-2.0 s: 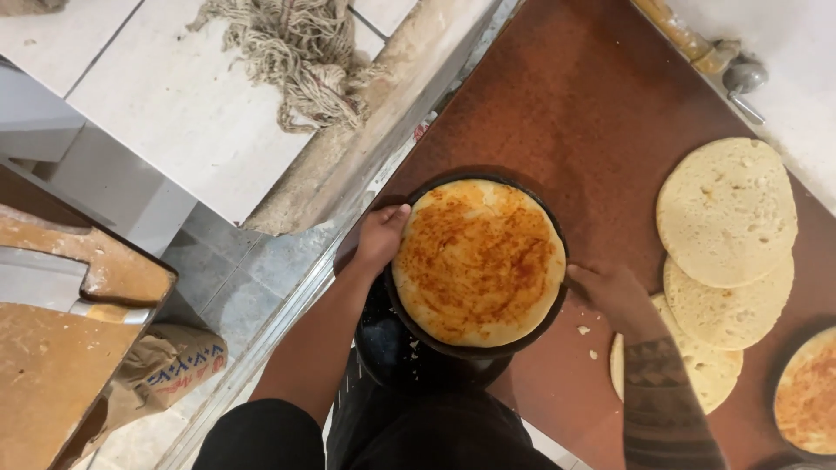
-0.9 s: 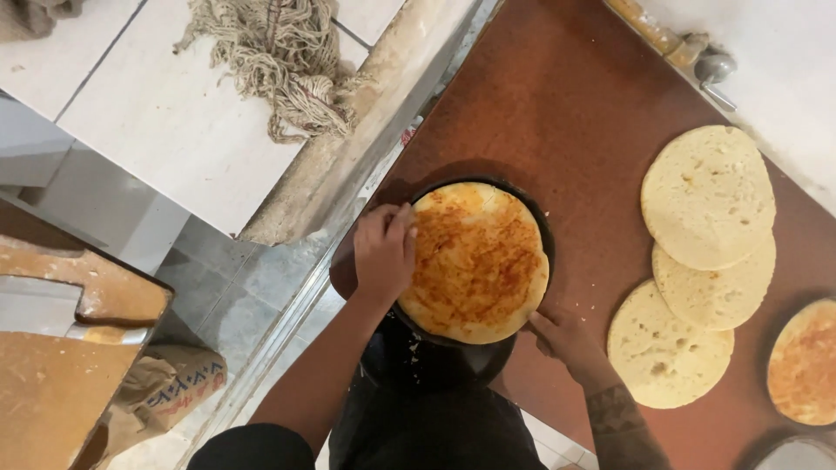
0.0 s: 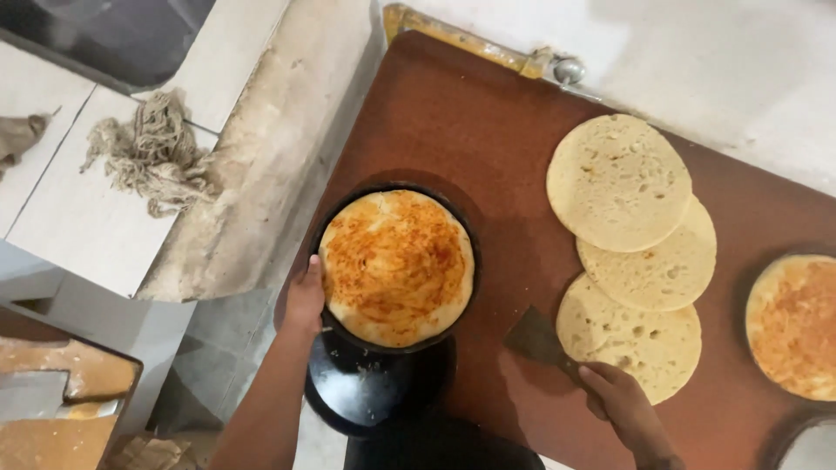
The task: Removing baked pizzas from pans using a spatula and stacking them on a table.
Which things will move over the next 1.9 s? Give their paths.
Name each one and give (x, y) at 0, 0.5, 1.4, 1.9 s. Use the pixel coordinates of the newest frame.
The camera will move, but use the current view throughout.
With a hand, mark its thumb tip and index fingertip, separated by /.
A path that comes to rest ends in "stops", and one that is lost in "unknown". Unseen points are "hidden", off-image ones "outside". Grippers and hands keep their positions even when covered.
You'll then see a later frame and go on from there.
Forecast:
black round pizza pan: (396, 268) (454, 116) (418, 104) (351, 328)
baked pizza base with sauce: (396, 268) (422, 234) (470, 172) (470, 172)
metal spatula with wooden handle: (549, 350) (611, 373) (602, 384) (574, 362)
left hand: (314, 254)/(312, 270) (441, 182)/(440, 151) (356, 120)/(358, 100) (301, 398)/(270, 366)
right hand: (582, 368)/(572, 376) (643, 400)/(624, 415) (632, 411)/(618, 413) (605, 388)/(597, 385)

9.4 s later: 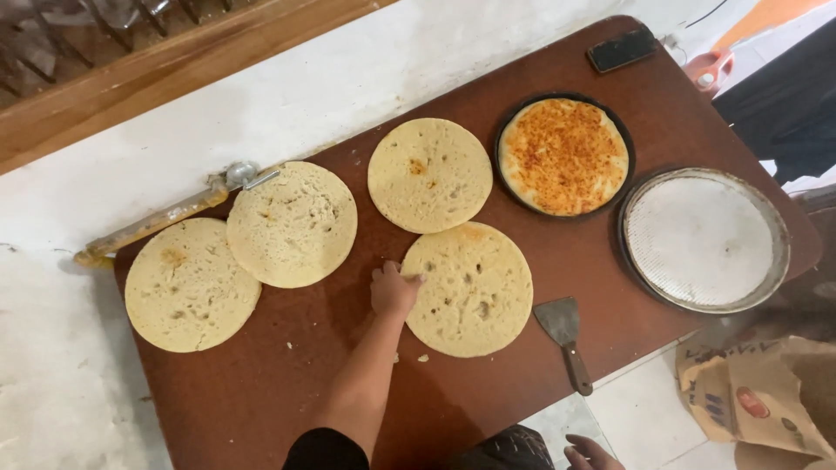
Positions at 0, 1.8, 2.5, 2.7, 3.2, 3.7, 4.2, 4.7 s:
metal spatula with wooden handle: (566, 337) (566, 335) (673, 364) (707, 373) (597, 305) (518, 335) (511, 345) (504, 338)
pale pizza base with large holes: (466, 289) (237, 405) stops
black round pizza pan: (564, 155) (564, 155) (569, 155) (560, 170) (460, 372) (442, 386) stops
baked pizza base with sauce: (563, 157) (563, 157) (569, 156) (559, 172) (459, 371) (442, 386) stops
left hand: (423, 274)/(401, 270) (361, 389)/(348, 376) (538, 194)/(518, 196) (523, 199)/(522, 206) (388, 378)/(378, 401) (366, 377)/(358, 388) (380, 373)/(368, 366) (473, 351)/(471, 332)
right hand: (567, 448)/(566, 439) (562, 365)/(579, 351) unknown

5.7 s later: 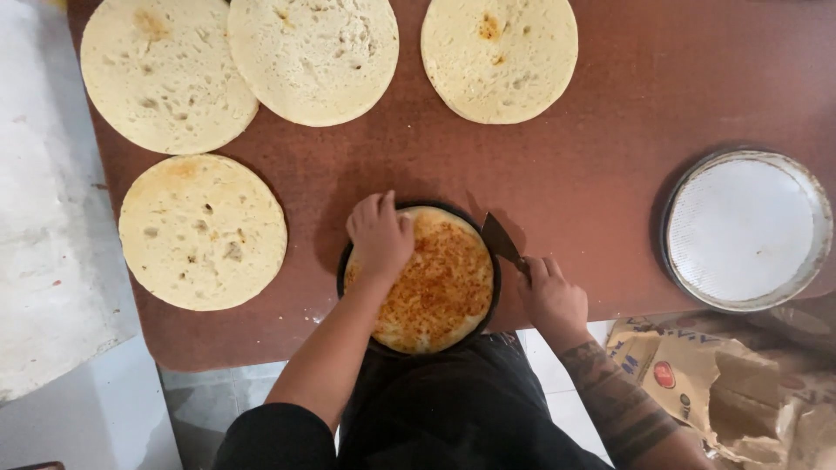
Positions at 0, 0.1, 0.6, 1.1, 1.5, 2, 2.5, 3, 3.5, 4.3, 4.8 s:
metal spatula with wooden handle: (504, 245) (501, 236) (486, 216) (490, 221) (496, 224) (504, 234) (518, 269) (516, 281) (520, 288) (527, 295) (521, 311)
left hand: (409, 217)/(400, 197) (390, 216)/(386, 205) (392, 213)/(389, 205) (406, 225)/(408, 208) (441, 234)/(445, 216) (459, 246)/(464, 230) (480, 265)/(480, 250) (475, 282)/(490, 261) (479, 294)/(490, 267) (482, 303)/(496, 272) (487, 303)/(493, 272)
right hand: (516, 276)/(529, 262) (513, 271)/(526, 256) (506, 245)/(514, 226) (508, 248)/(518, 230) (510, 254)/(524, 240) (525, 263)/(535, 248) (532, 304)/(548, 300) (525, 311)/(545, 309) (531, 321)/(548, 313) (534, 330)/(548, 322) (540, 337)/(548, 330)

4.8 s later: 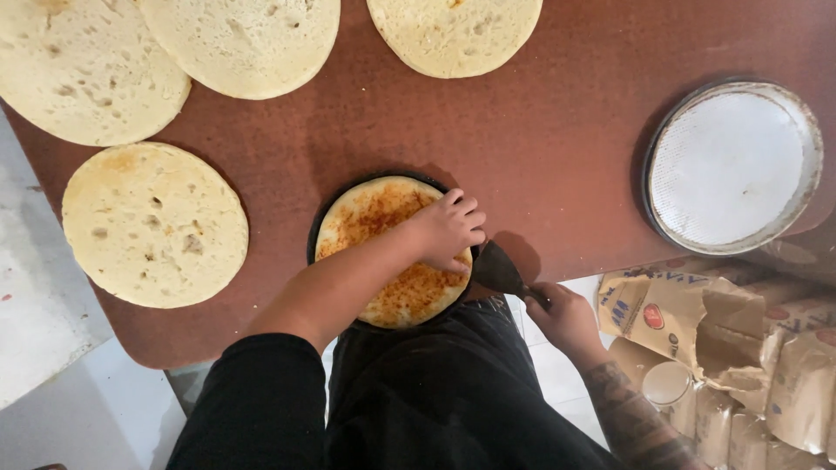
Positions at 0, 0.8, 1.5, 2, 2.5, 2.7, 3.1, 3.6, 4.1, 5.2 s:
metal spatula with wooden handle: (503, 274) (484, 247) (467, 207) (441, 176) (438, 177) (436, 178) (406, 167) (436, 183) (404, 175) (399, 193)
black round pizza pan: (393, 251) (394, 248) (394, 248) (387, 247) (378, 249) (371, 250) (361, 249) (379, 254) (369, 255) (377, 265)
baked pizza base with sauce: (393, 252) (393, 250) (394, 248) (387, 247) (378, 249) (371, 250) (361, 249) (380, 253) (368, 254) (375, 265)
left hand: (466, 270)/(470, 237) (471, 255)/(468, 241) (315, 269)/(308, 260) (313, 267)/(303, 255) (308, 238)/(304, 230) (302, 227)/(302, 225) (299, 213)/(303, 215) (331, 194)/(330, 188) (309, 213)/(310, 213) (312, 303)/(306, 293)
right hand: (523, 300)/(532, 291) (492, 247)/(506, 249) (461, 203)/(489, 205) (434, 175)/(468, 171) (439, 173)/(465, 177) (434, 174)/(463, 175) (399, 168)/(431, 162) (430, 187)/(455, 188) (398, 178)/(428, 174) (388, 194)/(409, 195)

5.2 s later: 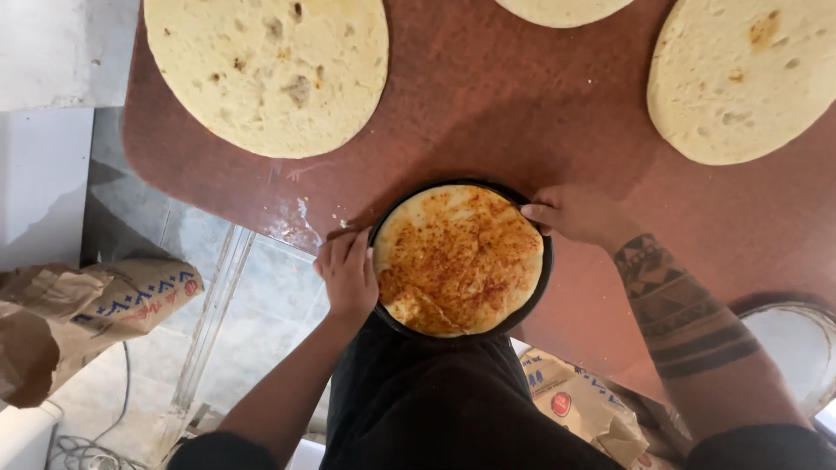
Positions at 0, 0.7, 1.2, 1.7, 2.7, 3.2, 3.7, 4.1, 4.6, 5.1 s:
metal spatula with wooden handle: (532, 213) (504, 205) (516, 211) (497, 220) (505, 207) hidden hidden hidden hidden outside
baked pizza base with sauce: (457, 260) (445, 267) (446, 273) (447, 275) (449, 265) (451, 269) (452, 275) (453, 275) (481, 230) (520, 36)
left hand: (370, 249)/(369, 234) (437, 192)/(433, 185) (472, 230)/(478, 205) (477, 248)/(483, 233) (419, 241)/(420, 204) (386, 274)/(384, 239) (415, 259)/(418, 210) (418, 281)/(411, 249) (474, 224)/(452, 198) (410, 80)/(451, 61)
right hand: (527, 209)/(534, 220) (496, 210)/(512, 218) (521, 202)/(540, 206) (492, 217)/(509, 220) (505, 225)/(524, 218) (514, 231)/(523, 231) (509, 251)/(517, 252) (513, 247)/(518, 251) (561, 224)/(558, 226) (677, 10)/(668, 4)

